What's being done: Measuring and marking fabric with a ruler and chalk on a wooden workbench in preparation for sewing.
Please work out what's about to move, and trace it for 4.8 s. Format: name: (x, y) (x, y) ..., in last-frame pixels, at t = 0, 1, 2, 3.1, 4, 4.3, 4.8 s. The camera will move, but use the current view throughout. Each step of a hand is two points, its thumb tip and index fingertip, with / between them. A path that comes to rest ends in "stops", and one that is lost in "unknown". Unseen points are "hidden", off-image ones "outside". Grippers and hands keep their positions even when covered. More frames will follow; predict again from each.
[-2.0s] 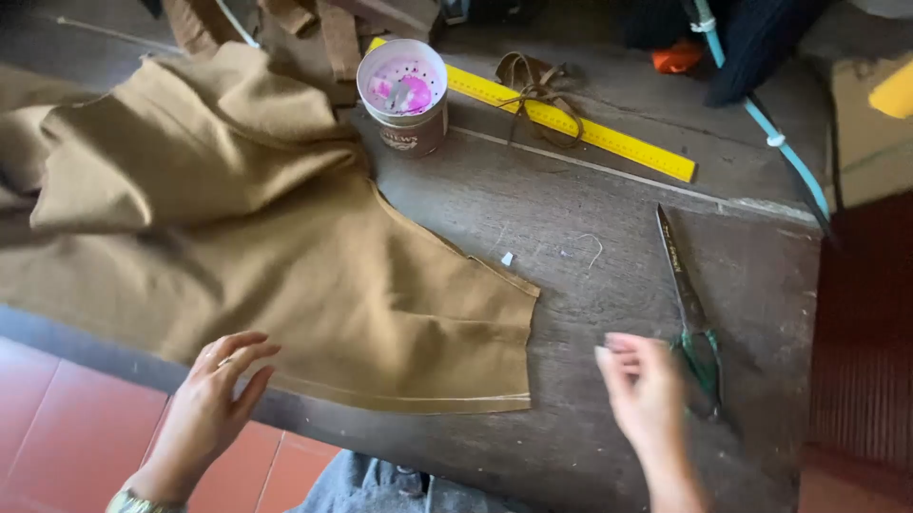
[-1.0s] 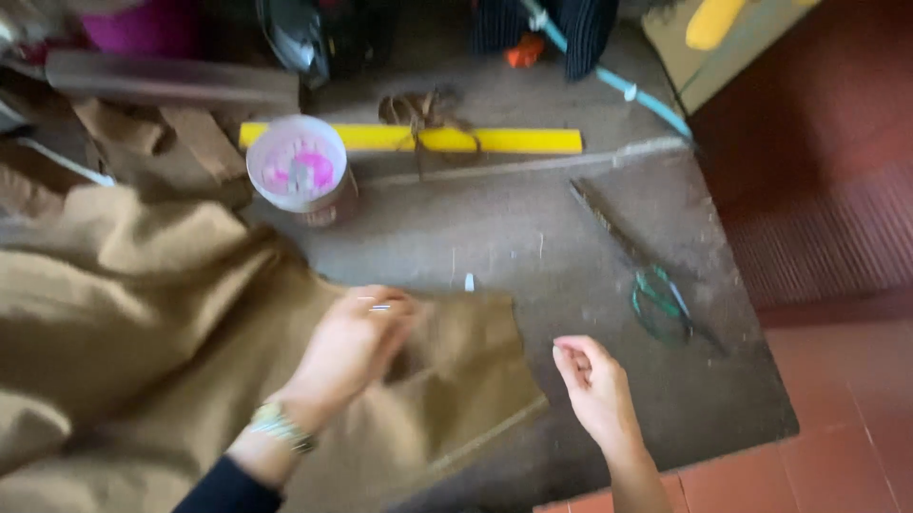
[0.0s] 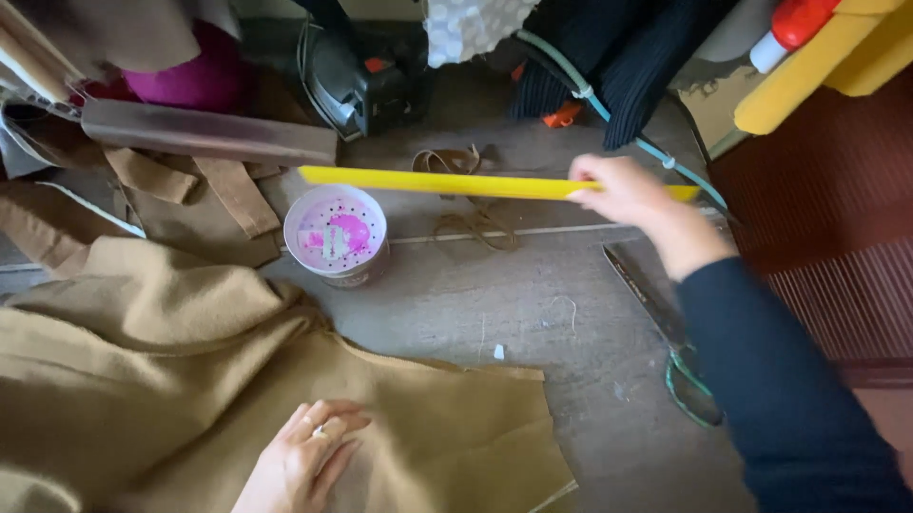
yellow ruler: (499, 187) (760, 392) (487, 440) (515, 440) (518, 442) (509, 449) (533, 440)
brown fabric trousers: (228, 385) (266, 485) outside outside outside outside outside
left hand: (353, 443)/(368, 427) (607, 476)/(589, 477) outside/(233, 503) (270, 494)/(300, 466) outside outside (367, 500)/(373, 448)
right hand: (571, 198)/(576, 193) (778, 409)/(748, 393) (439, 481)/(426, 443) (496, 496)/(502, 490) (500, 496)/(517, 494) (489, 501)/(497, 491) (515, 495)/(524, 490)

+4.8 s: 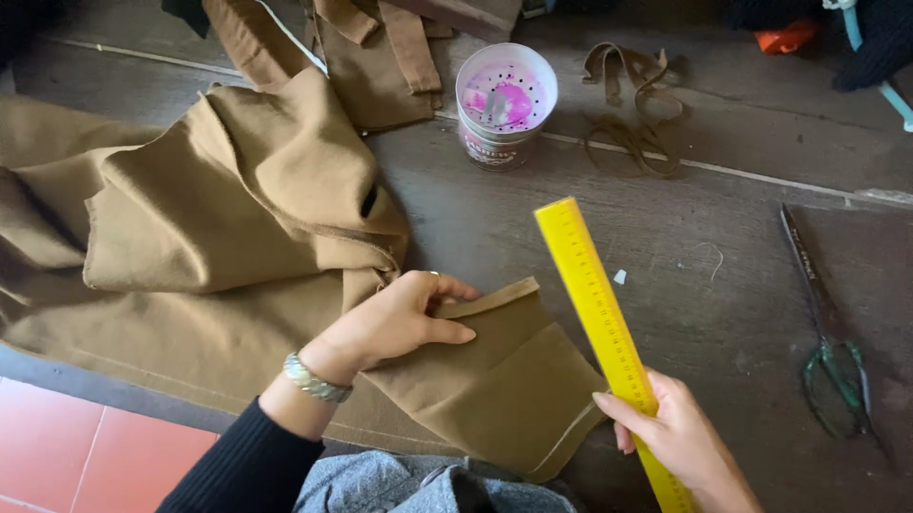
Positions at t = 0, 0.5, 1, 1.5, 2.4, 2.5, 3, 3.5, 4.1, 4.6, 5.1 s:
yellow ruler: (622, 368) (634, 364) (636, 361) (636, 365) (633, 368) (633, 369) (632, 381) (632, 381) (629, 384) (628, 383) (649, 429)
left hand: (475, 335)/(484, 300) (439, 347)/(470, 308) (447, 354)/(413, 360) (433, 356)/(456, 347) (448, 336)/(500, 310) (462, 329)/(496, 299) (454, 325)/(455, 328) (469, 339)/(472, 319) (468, 340)/(455, 319) (469, 336)/(473, 328) (453, 316)/(459, 333)
right hand: (598, 400)/(606, 401) (611, 398)/(625, 406) (615, 397)/(631, 405) (614, 397)/(624, 398) (612, 400)/(615, 391) (612, 399)/(627, 404) (602, 403)/(606, 400) (596, 393)/(619, 406) (594, 397)/(608, 406) (601, 395)/(598, 368) (611, 421)/(641, 452)

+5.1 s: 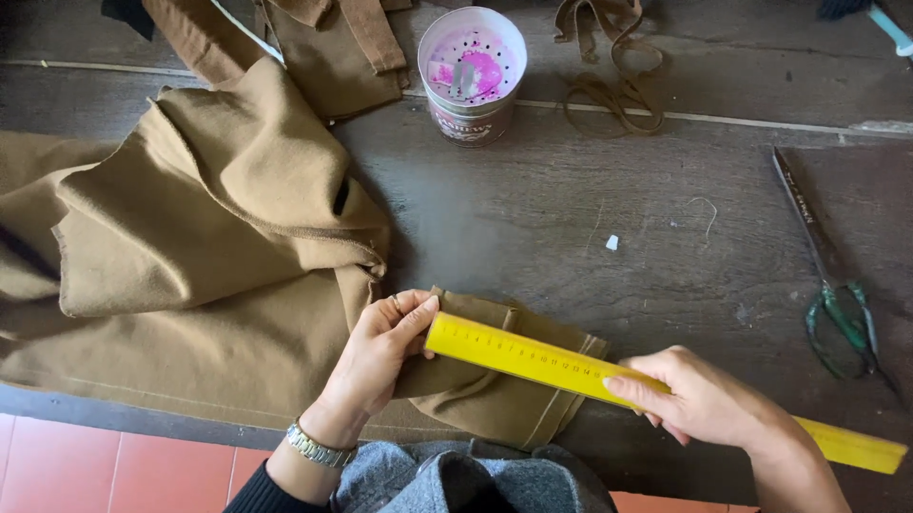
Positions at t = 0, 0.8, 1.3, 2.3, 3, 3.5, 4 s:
yellow ruler: (649, 390) (638, 382) (633, 380) (641, 367) (653, 364) stops
brown fabric trousers: (235, 282) (243, 281) (267, 274) (267, 275) (277, 274) stops
left hand: (437, 300)/(446, 317) (443, 316)/(440, 310) (426, 316)/(425, 312) (431, 302)/(431, 298) (450, 287)/(447, 282) stops
right hand: (610, 386)/(643, 414) (598, 377)/(627, 401) (585, 326)/(566, 311) (572, 356)/(556, 345) (574, 339)/(555, 327) stops

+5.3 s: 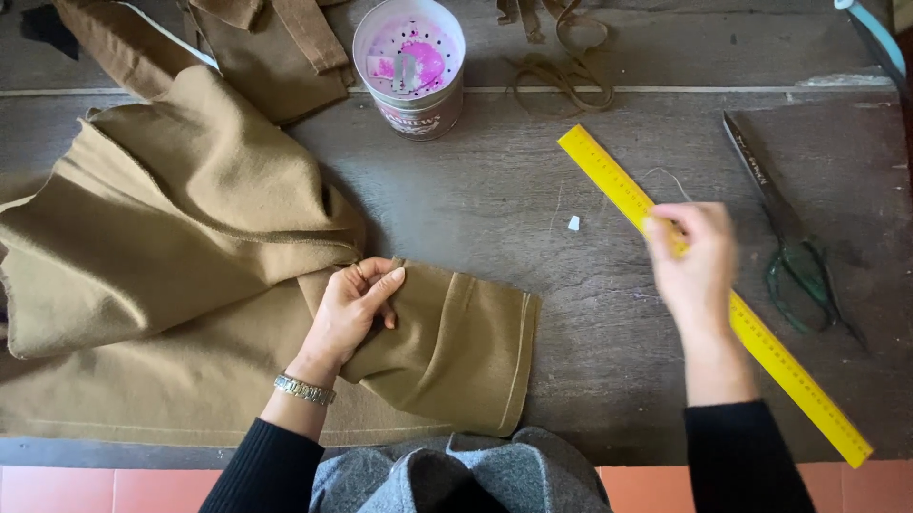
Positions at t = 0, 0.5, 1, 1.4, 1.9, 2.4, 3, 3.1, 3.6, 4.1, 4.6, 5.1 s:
brown fabric trousers: (221, 292) (216, 297) (206, 306) (204, 313) (182, 318) (185, 315) (190, 310) (191, 310) (195, 306) (204, 301) (193, 298) (184, 308)
left hand: (399, 273)/(404, 275) (410, 283)/(414, 284) (435, 273)/(442, 272) (472, 345)/(463, 336) (463, 375)/(456, 376) (451, 370)/(442, 374) (453, 367)/(445, 371) (456, 370)/(444, 368) (462, 368)/(450, 361) (438, 346)/(434, 347) (495, 383)/(488, 381) (402, 339)/(375, 253)
right hand: (653, 221)/(655, 214) (485, 305)/(481, 286) (505, 336)/(509, 327) (505, 356)/(513, 351) (480, 376)/(495, 379) (481, 392)/(484, 389) (480, 390)/(484, 387) (482, 389)/(486, 386) (483, 376)/(485, 375) (487, 384)/(490, 343) (494, 386)/(502, 385) (538, 345)/(542, 345)

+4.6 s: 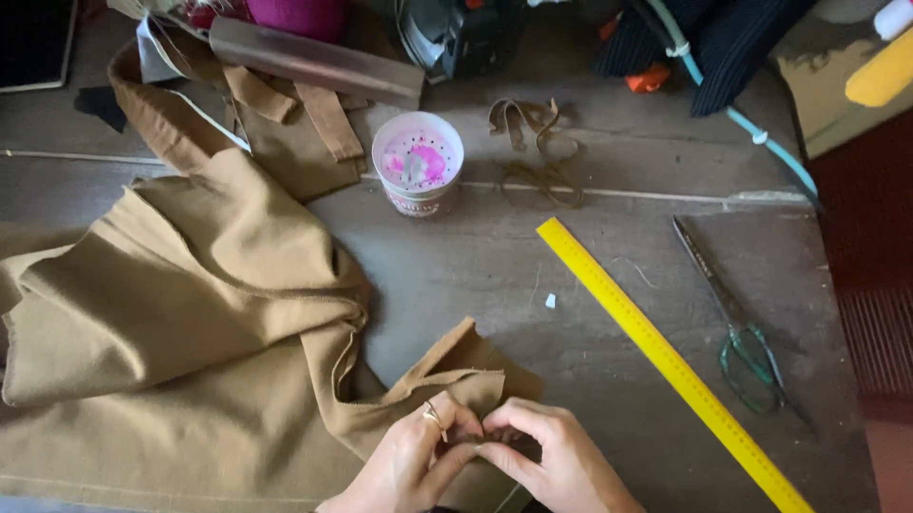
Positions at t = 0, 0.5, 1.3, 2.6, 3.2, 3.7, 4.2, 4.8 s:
brown fabric trousers: (214, 349) (192, 360) (180, 381) (124, 445) (51, 410) outside (155, 407) (162, 424)
left hand: (479, 443)/(472, 441) (397, 397)/(380, 317) (484, 447)/(458, 438) outside outside unknown
right hand: (477, 446)/(485, 446) (518, 411)/(522, 411) (492, 435)/(496, 431) (404, 423)/(434, 435) (285, 309)/(285, 283) outside unknown

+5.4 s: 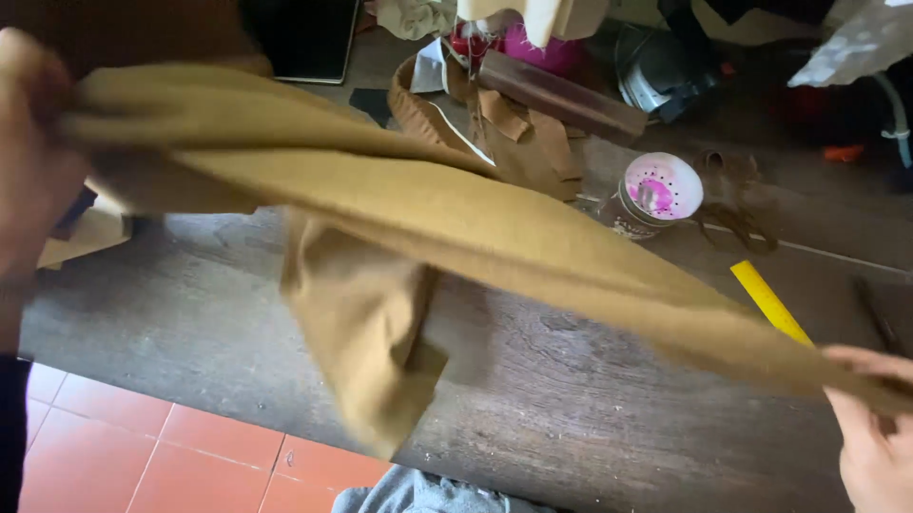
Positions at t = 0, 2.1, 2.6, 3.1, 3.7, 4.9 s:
brown fabric trousers: (392, 221) hidden (422, 322) (441, 333) (429, 318) (436, 302)
left hand: (82, 161)/(72, 106) (193, 315)/(165, 307) (42, 223)/(14, 208) (233, 351)/(259, 324) (283, 276)/(302, 266) (241, 219)/(258, 211)

